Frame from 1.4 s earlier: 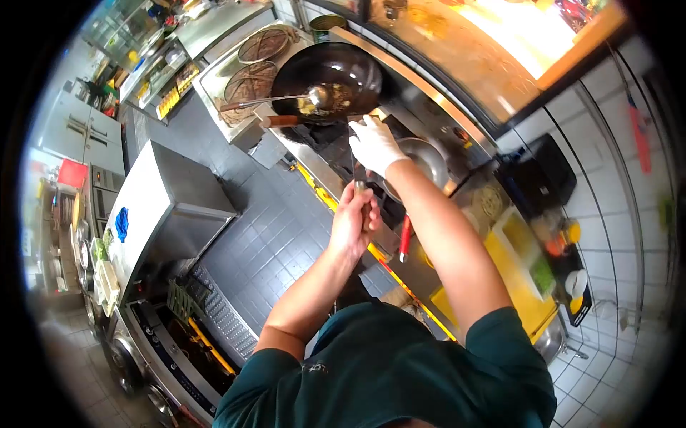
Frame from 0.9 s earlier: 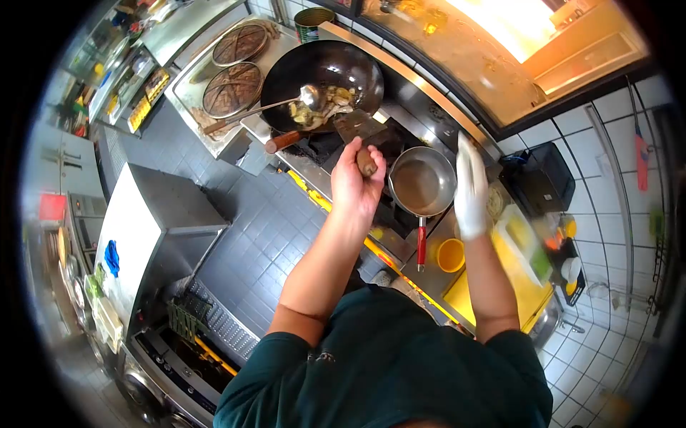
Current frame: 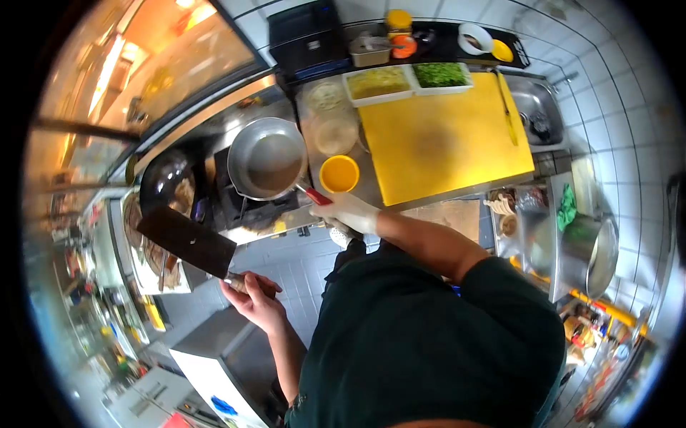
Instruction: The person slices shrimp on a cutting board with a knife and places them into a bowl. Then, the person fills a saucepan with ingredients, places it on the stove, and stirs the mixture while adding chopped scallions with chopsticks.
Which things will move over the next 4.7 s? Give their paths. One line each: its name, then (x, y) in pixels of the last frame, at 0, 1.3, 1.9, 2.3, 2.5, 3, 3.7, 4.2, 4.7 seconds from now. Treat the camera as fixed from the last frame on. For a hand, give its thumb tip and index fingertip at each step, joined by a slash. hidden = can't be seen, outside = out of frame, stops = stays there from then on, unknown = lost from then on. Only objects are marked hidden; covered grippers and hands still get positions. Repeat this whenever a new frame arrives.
cleaver with wooden handle: (193, 244) (439, 137) stops
steel saucepan with red handle: (268, 159) (495, 275) (504, 161) (336, 157) (275, 201) (250, 274) (260, 270) (194, 245) (102, 265)
ladle with yellow handle: (504, 103) (515, 107) (494, 166) (303, 206) (249, 250) (228, 306) (236, 307) (191, 287) (103, 293)
left hand: (247, 276)/(230, 268) (514, 132)/(515, 130) (469, 171)/(472, 163) (271, 279)/(258, 262) (172, 309)/(156, 308) (168, 278)/(163, 273) (160, 274)/(156, 266) (164, 278)/(158, 270) (156, 283)/(152, 272)
right hand: (314, 212)/(323, 218) (470, 306)/(471, 306) (481, 226)/(478, 227) (355, 249)/(354, 254) (297, 285)/(296, 286) (271, 338)/(272, 336) (281, 334)/(284, 338) (241, 329)/(243, 327) (127, 331)/(130, 327)

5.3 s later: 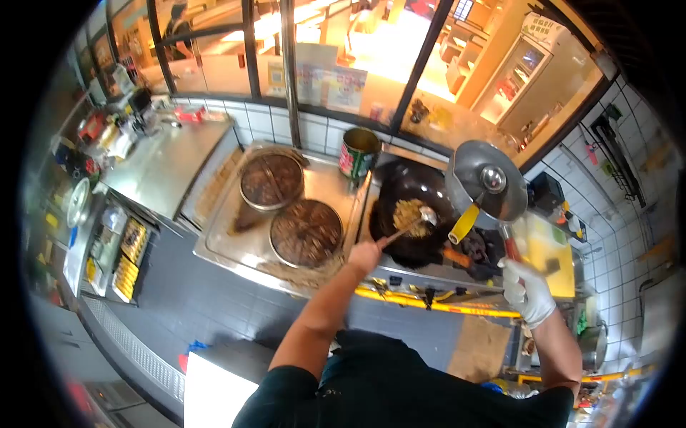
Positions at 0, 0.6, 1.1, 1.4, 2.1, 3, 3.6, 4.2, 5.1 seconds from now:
steel saucepan with red handle: (487, 185) (344, 126) (172, 155) (126, 171) (91, 182) (61, 285) (54, 289) (48, 291) hidden
ladle with yellow handle: (477, 203) (332, 153) (165, 180) (122, 193) (90, 196) (66, 296) (58, 300) (50, 300) hidden
long steel wok ladle with wooden grip: (402, 232) (385, 244) (385, 244) (385, 244) hidden hidden hidden hidden hidden
left hand: (375, 251)/(385, 241) (224, 280)/(215, 275) (171, 314)/(172, 319) (146, 287)/(150, 291) (119, 276)/(123, 280) (132, 371)/(137, 374) (98, 360)/(101, 362) (74, 329)/(76, 330) (87, 370)/(91, 371)
right hand: (511, 262)/(505, 265) (377, 192)/(377, 195) (178, 201)/(181, 204) (134, 206)/(138, 209) (100, 198)/(104, 201) (70, 288)/(71, 290) (60, 297)/(61, 297) (54, 302)/(56, 303) (47, 302)/(48, 302)

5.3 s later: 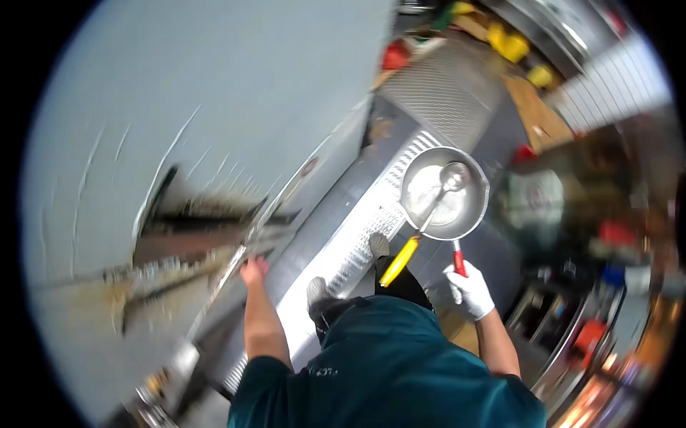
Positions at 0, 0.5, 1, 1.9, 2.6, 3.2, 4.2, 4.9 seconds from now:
steel saucepan with red handle: (444, 194) (374, 205) (355, 247) (301, 202) (302, 186) stops
ladle with yellow handle: (422, 228) (397, 242) (393, 272) (300, 216) (277, 186) (296, 193) (292, 184) (294, 186)
grey refrigerator door with blue textured lining: (230, 300) (269, 342) (287, 295) stops
left hand: (250, 254)/(255, 258) (325, 391)/(324, 381) (415, 316)/(379, 332) (322, 226)/(315, 221) (276, 186)/(274, 183) (304, 205)/(302, 199) (298, 191)/(297, 186) (301, 194)/(299, 190)
right hand: (449, 274)/(448, 273) (455, 244)/(452, 242) (452, 250)/(448, 251) (337, 215)/(339, 214) (323, 208)/(324, 209) stops

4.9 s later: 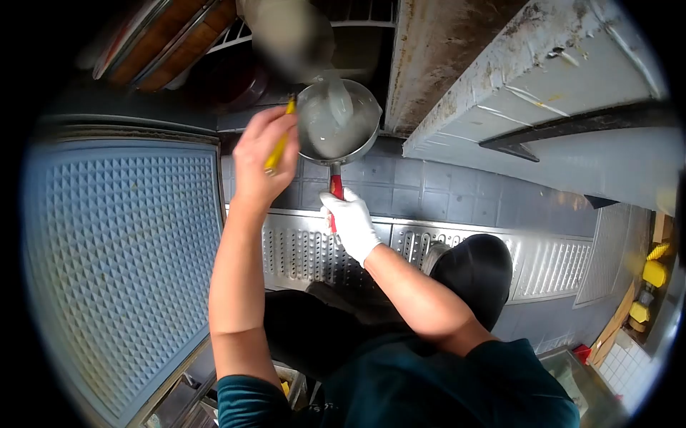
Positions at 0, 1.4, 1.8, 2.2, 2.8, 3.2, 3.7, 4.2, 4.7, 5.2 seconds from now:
steel saucepan with red handle: (336, 120) (333, 120) (337, 120) (332, 121) (332, 121) (327, 122) (320, 119) (236, 178) hidden hidden
ladle with yellow handle: (293, 101) (278, 98) (307, 91) (279, 91) (286, 92) (269, 89) (234, 96) (199, 282) hidden hidden
left hand: (291, 129)/(294, 117) (239, 113)/(249, 107) (308, 114)/(313, 102) (241, 108)/(250, 100) (277, 96)/(281, 89) (261, 92)/(266, 84) (228, 109)/(236, 102) (244, 353)/(208, 325) unknown
right hand: (322, 195)/(327, 199) (321, 193)/(324, 197) (321, 194)/(324, 199) (322, 196)/(325, 198) (319, 195)/(322, 198) (318, 195)/(323, 198) (322, 196)/(325, 199) (289, 302)/(288, 302) unknown

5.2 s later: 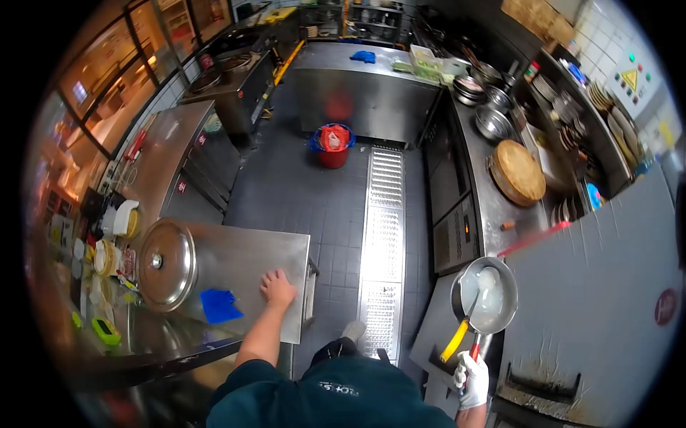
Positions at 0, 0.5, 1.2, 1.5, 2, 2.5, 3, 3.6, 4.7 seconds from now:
steel saucepan with red handle: (485, 295) (426, 203) (363, 90) (325, 73) (283, 49) (267, 31) (270, 21) (295, 11) (290, 8)
ladle with yellow handle: (469, 314) (421, 222) (362, 104) (324, 83) (278, 52) (260, 30) (266, 21) (294, 15) (291, 10)
left hand: (290, 287)/(278, 269) (284, 289)/(267, 269) (291, 270)/(274, 267) (273, 171)/(262, 168) (281, 66)/(274, 54) (259, 34)/(256, 33) (263, 26)/(266, 23) (257, 30)/(250, 34) (252, 25)/(252, 26)
right hand: (465, 356)/(463, 357) (435, 258)/(434, 262) (384, 117)/(385, 120) (341, 92)/(343, 94) (290, 60)/(292, 61) (270, 38)/(272, 39) (270, 27)/(271, 28) (297, 16)/(298, 17) (294, 10)/(294, 11)

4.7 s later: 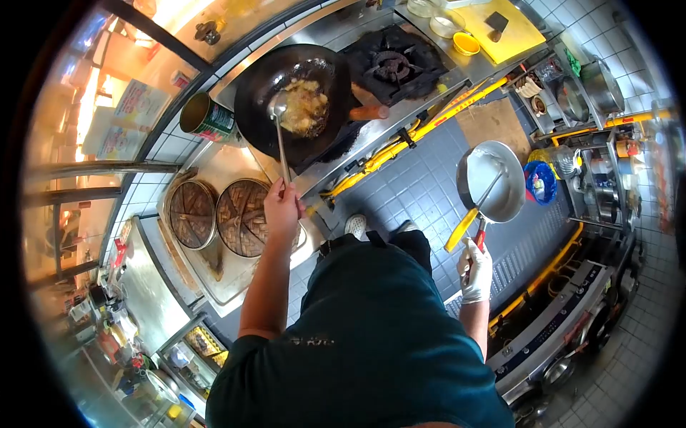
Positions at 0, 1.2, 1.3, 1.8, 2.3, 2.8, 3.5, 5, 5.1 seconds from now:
steel saucepan with red handle: (492, 183) (593, 109) (594, 100) (593, 65) (589, 52) (585, 49) stops
ladle with yellow handle: (478, 205) (585, 116) (591, 105) (590, 64) (594, 41) (579, 33) (578, 28) (583, 32) (583, 30)
long steel wok ladle with wooden grip: (282, 148) (455, 78) (455, 78) hidden hidden hidden hidden hidden hidden
left hand: (291, 184)/(294, 182) (579, 136)/(588, 116) (586, 122)/(594, 108) (585, 69)/(589, 69) (592, 45)/(594, 44) (576, 32)/(580, 36) (578, 23)/(577, 26) (579, 34)/(582, 34) (581, 33)/(583, 32)
right hand: (471, 241)/(468, 240) (587, 136)/(586, 139) (590, 126)/(588, 128) (591, 81)/(590, 83) (588, 64)/(587, 66) (583, 56)/(583, 58) (582, 50)/(581, 52) stops

